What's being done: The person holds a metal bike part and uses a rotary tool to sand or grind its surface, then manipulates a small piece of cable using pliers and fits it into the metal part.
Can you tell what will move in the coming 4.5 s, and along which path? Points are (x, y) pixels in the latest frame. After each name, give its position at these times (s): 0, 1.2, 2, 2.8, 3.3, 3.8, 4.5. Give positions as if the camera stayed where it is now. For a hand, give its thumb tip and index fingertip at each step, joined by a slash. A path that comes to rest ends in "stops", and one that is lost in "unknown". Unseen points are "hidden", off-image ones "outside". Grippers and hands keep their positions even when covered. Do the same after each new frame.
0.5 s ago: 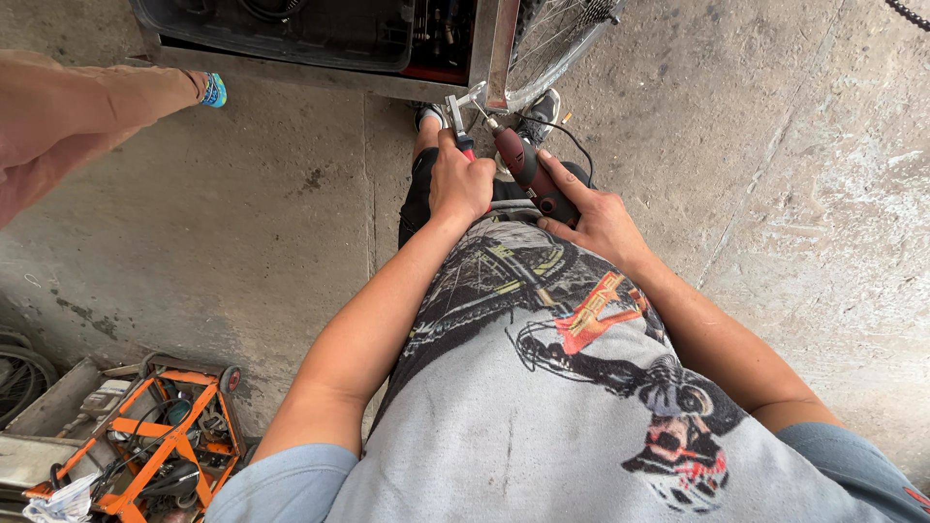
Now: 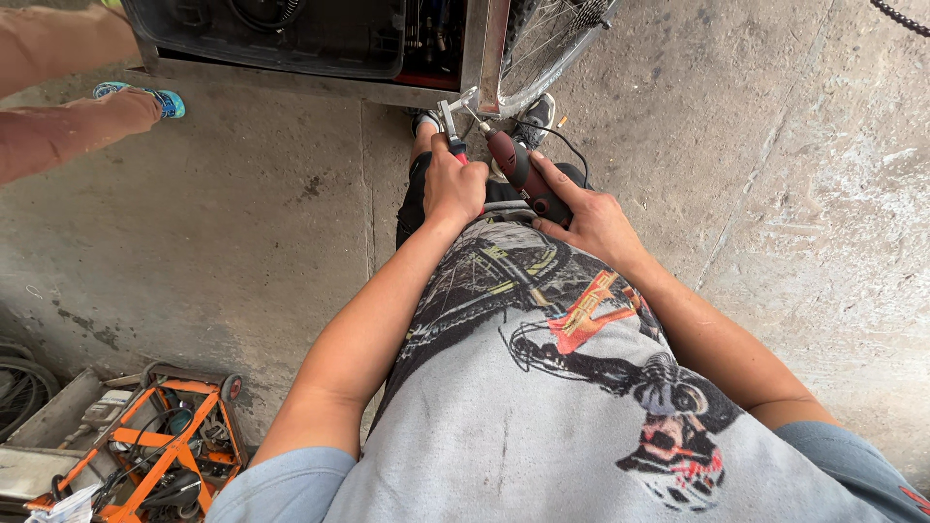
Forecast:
maroon rotary tool: (525, 176) (556, 158) (537, 153) (650, 84) outside outside outside
red and black handled pliers: (455, 144) (439, 116) (442, 113) (428, 133) (359, 145) (297, 117) (241, 49)
small silver metal bike part: (462, 99) (471, 87) (469, 92) (460, 96) (379, 94) (312, 54) outside
left hand: (474, 173)/(451, 139) (437, 162)/(435, 138) (441, 158)/(438, 141) (438, 177)/(442, 137) (378, 181)/(382, 139) (320, 160)/(320, 100) (211, 115)/(311, 73)
right hand: (534, 227)/(538, 156) (569, 209)/(562, 139) (552, 201)/(538, 129) (669, 185)/(660, 47) (615, 79)/outside outside outside

